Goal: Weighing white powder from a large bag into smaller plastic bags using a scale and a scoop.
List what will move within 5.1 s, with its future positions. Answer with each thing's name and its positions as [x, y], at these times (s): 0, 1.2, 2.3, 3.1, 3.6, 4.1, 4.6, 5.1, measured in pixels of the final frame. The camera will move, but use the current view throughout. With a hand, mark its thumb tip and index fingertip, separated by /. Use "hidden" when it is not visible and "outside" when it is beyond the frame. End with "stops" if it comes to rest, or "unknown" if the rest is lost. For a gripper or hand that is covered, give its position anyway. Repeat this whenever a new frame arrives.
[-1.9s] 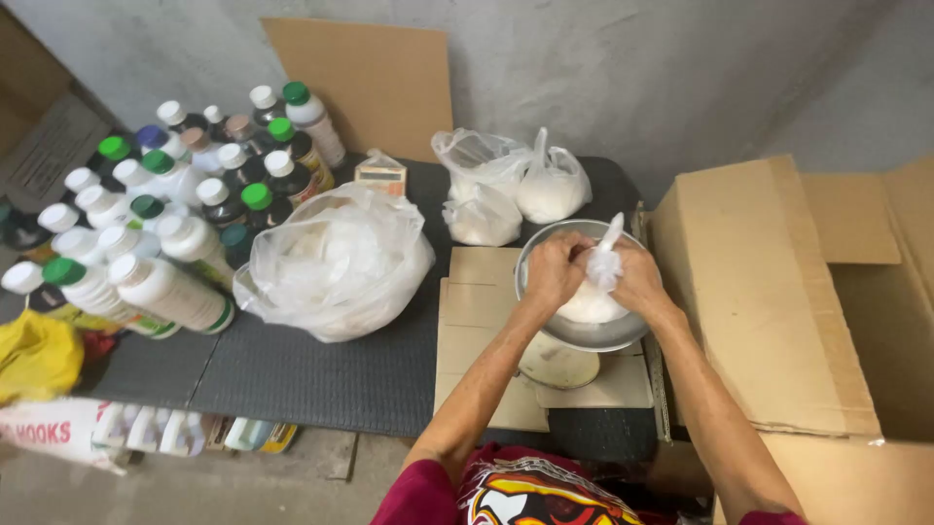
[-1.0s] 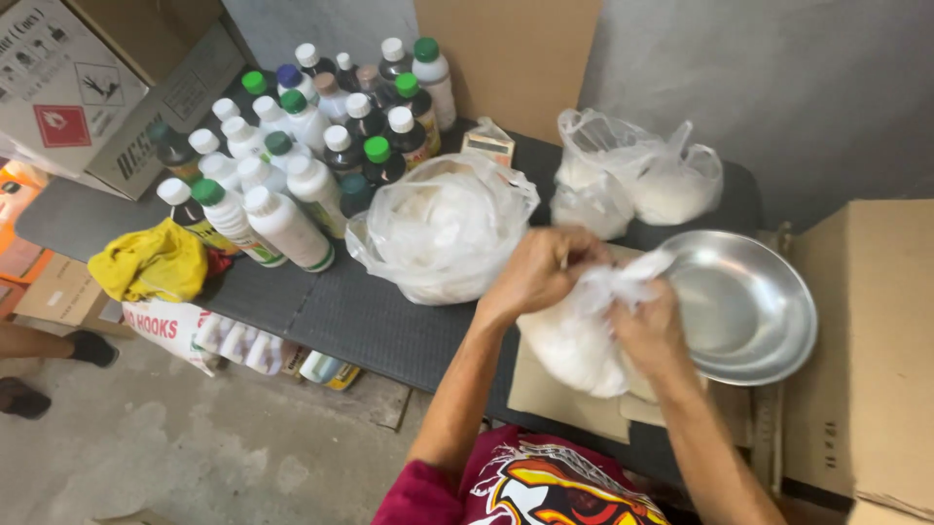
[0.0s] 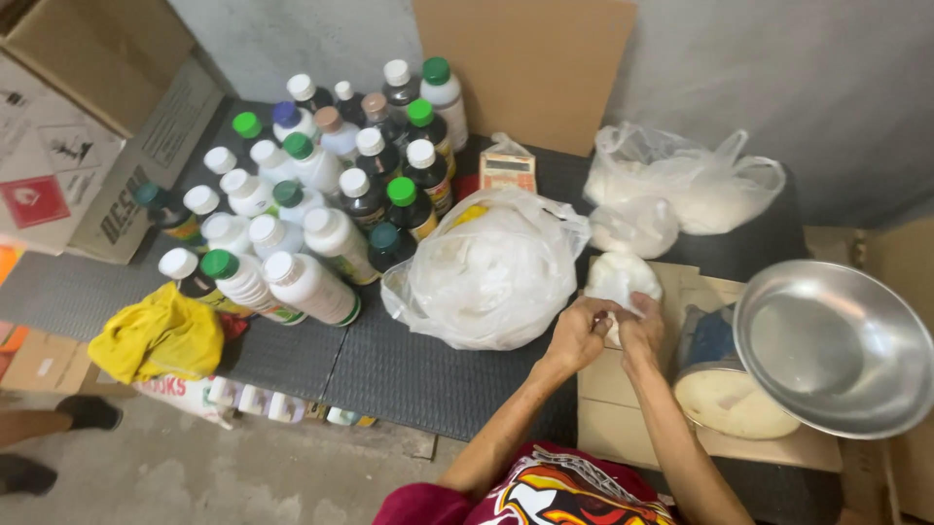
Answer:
translucent plastic carrier bag: hidden [483, 282] [573, 323] [565, 348] [567, 344] [595, 367] [570, 361] [573, 367]
left hand: [607, 323]/[617, 308] [464, 284]/[459, 274] [538, 333]/[569, 286] [583, 350]/[572, 307] [573, 318]/[555, 282] [554, 358]/[561, 362] [514, 281]/[528, 294] [516, 322]/[513, 326]
right hand: [621, 310]/[635, 294] [497, 315]/[507, 270] [605, 329]/[630, 299] [597, 378]/[592, 371] [564, 390]/[591, 364] [667, 339]/[648, 324] [609, 401]/[604, 394] [646, 351]/[628, 342]

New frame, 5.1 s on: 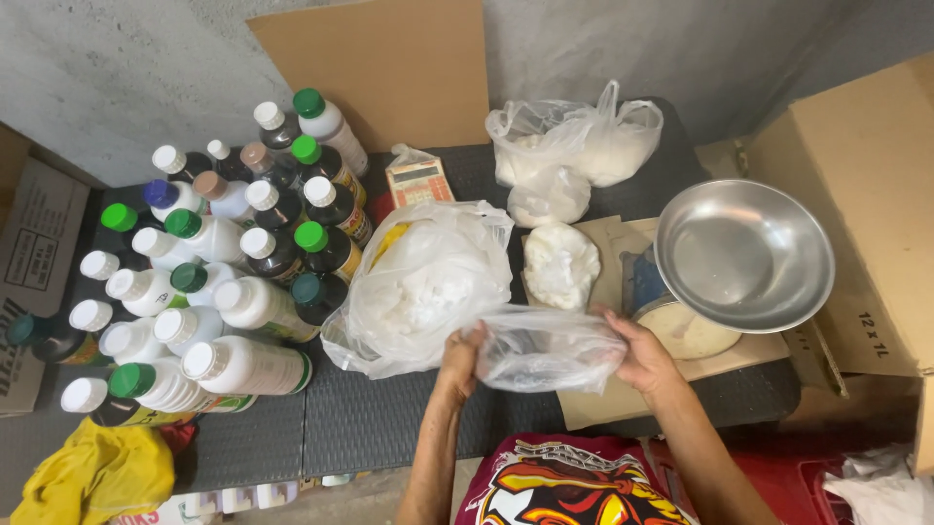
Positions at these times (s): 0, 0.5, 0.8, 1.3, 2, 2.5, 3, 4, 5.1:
small bag of white powder: [560, 265] [560, 265] [561, 260] [559, 260] [562, 335] [544, 341] [563, 325] [566, 331] hidden
translucent plastic carrier bag: [547, 350] [548, 337] [545, 354] [537, 362] [517, 338] [556, 334] [566, 328] [572, 322] [594, 190]
left hand: [481, 323]/[480, 327] [496, 329]/[507, 335] [488, 341]/[490, 344] [481, 348]/[489, 359] [493, 323]/[506, 315] [499, 336]/[515, 327] [522, 347]/[527, 338] [537, 315]/[549, 297] [683, 201]/[689, 185]
right hand: [611, 315]/[592, 310] [577, 316]/[568, 298] [556, 286]/[592, 246] [572, 234]/[579, 232] [602, 275]/[591, 264] [589, 310]/[587, 305] [554, 334]/[547, 332] [602, 282]/[604, 267] [643, 156]/[633, 146]

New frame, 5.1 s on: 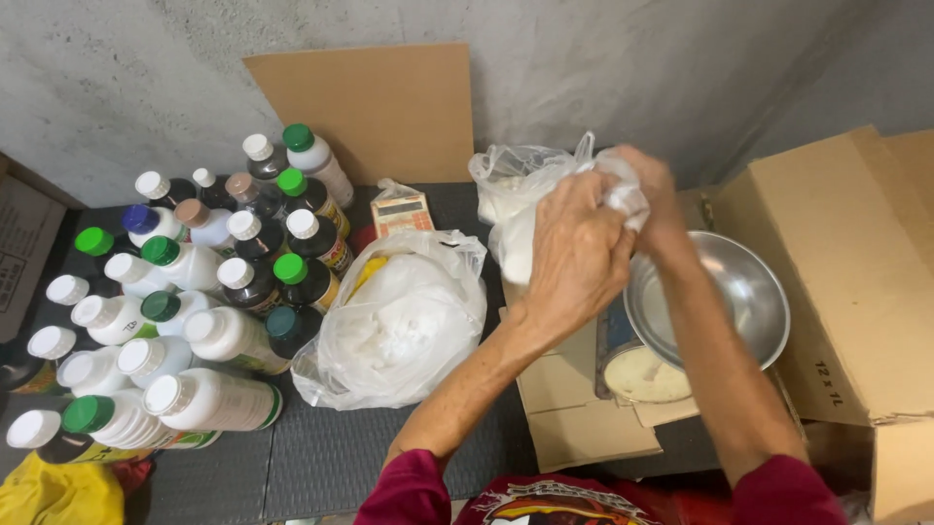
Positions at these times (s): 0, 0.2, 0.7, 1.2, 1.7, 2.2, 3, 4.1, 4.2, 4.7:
translucent plastic carrier bag: [562, 219] [630, 191] [627, 229] [604, 245] stops
translucent plastic bag: hidden hidden hidden hidden hidden [409, 326] [503, 356] [542, 370] [541, 376] [528, 359]
left hand: [631, 224]/[635, 211] [630, 187]/[624, 181] [628, 202]/[629, 190] [581, 254]/[588, 238] [397, 363]/[413, 359] [387, 307]/[399, 313] [530, 409]/[532, 396] [506, 376]/[513, 358] [501, 375]/[507, 358] [471, 317]/[481, 317]
right hand: [604, 190]/[595, 182] [624, 149]/[623, 147] [632, 181]/[636, 169] [565, 186]/[559, 168] [456, 368]/[452, 357] [474, 338]/[486, 293] [538, 344]/[524, 348] [604, 352]/[584, 338] [592, 345]/[578, 334] [570, 365]/[562, 354]

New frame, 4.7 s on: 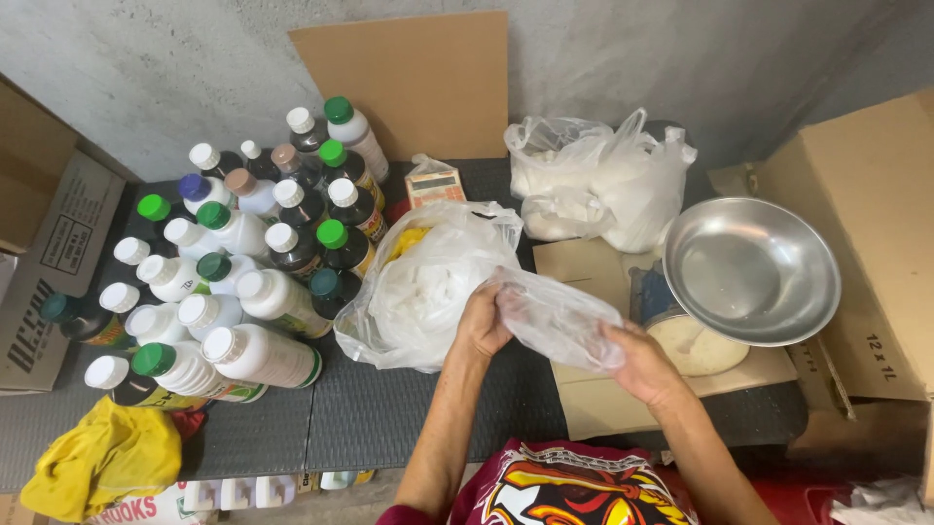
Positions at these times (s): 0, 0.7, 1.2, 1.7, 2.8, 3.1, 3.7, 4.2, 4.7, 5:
translucent plastic bag: [559, 321] [556, 327] [588, 339] [579, 333] [576, 373] [587, 368] [589, 356] [588, 357] [595, 353] [598, 365]
left hand: [504, 279]/[514, 279] [493, 291]/[511, 285] [550, 351]/[570, 327] [541, 346]/[546, 302] [540, 347]/[552, 341] [529, 344]/[525, 336] [554, 350]/[559, 320] [561, 370]/[564, 336] [569, 360]/[563, 332] [566, 355]/[562, 339]
right hand: [600, 328]/[593, 319] [617, 350]/[612, 318] [608, 368]/[619, 334] [629, 364]/[603, 352] [600, 378]/[591, 369] [655, 360]/[654, 352] [614, 393]/[607, 378] [630, 374]/[602, 350] [632, 385]/[606, 371] [618, 386]/[621, 363]

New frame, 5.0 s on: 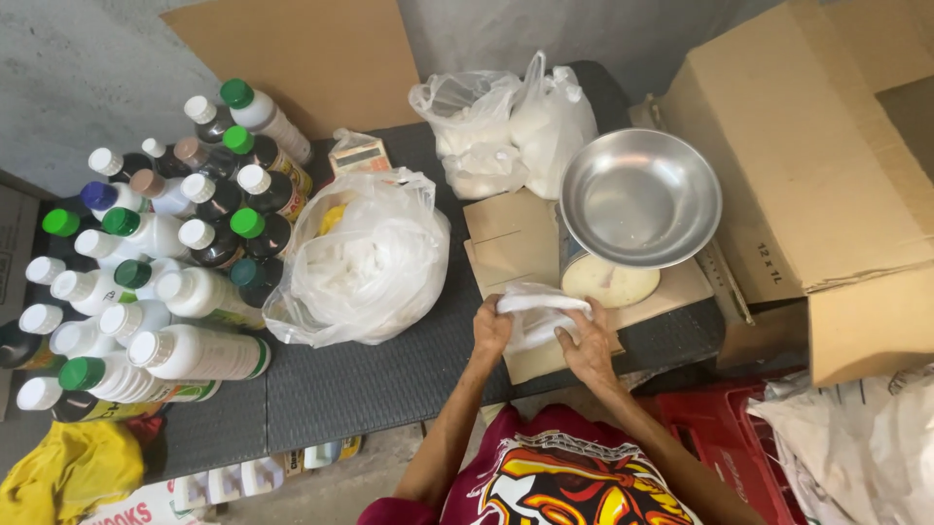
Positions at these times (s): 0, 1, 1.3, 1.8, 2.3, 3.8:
translucent plastic bag: [539, 316] [660, 193] [637, 188] [620, 183] [621, 180] outside
large white woven sack: [849, 452] [849, 452] [849, 452] [849, 452] [849, 452] outside
left hand: [508, 312]/[503, 297] [572, 221]/[587, 163] [574, 223]/[582, 165] [577, 219]/[574, 193] [582, 226]/[572, 227] [885, 481]/[904, 502]
right hand: [557, 333]/[557, 311] [708, 221]/[692, 156] [680, 226]/[653, 158] [666, 220]/[637, 168] [657, 207]/[632, 191] outside

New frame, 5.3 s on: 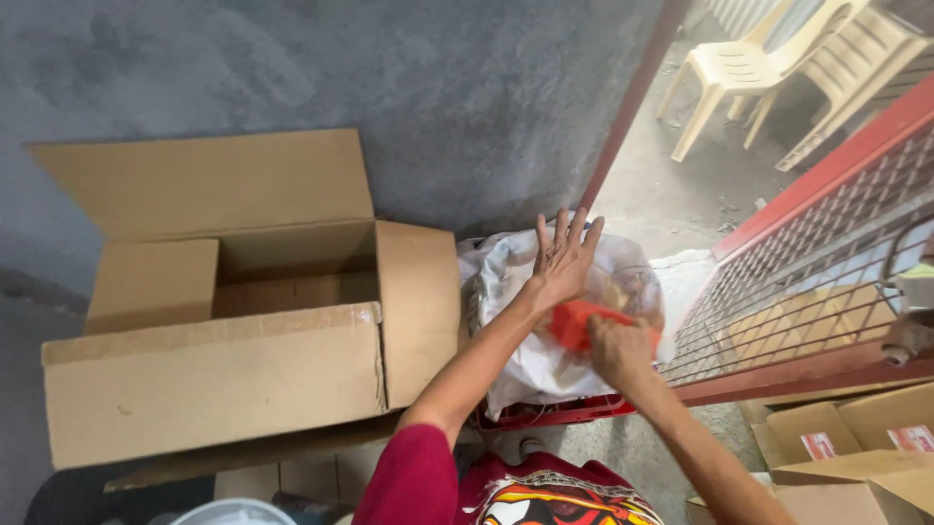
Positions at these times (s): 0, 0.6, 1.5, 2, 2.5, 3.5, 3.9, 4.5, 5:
red plastic scoop: [587, 325] [567, 329] [600, 303] [580, 309] [545, 298] [515, 290] [543, 308] [566, 323] [567, 327]
large white woven sack: [562, 321] [564, 314] [569, 317] [565, 317] [566, 320] [560, 315] [572, 330] [582, 350] [582, 355]
left hand: [577, 275]/[597, 219] [563, 256]/[572, 257] [522, 325]/[491, 284] [501, 358]/[461, 331] [494, 346]/[468, 309] [493, 343]/[473, 315] [498, 322]/[459, 298] [467, 333]/[462, 313] [495, 336]/[493, 333]
right hand: [589, 334]/[601, 333] [580, 342]/[580, 333] [584, 324]/[614, 304] [602, 309]/[604, 316] [563, 302]/[565, 296] [520, 292]/[530, 281] [553, 310]/[564, 300] [581, 332]/[592, 317] [591, 345]/[607, 330]

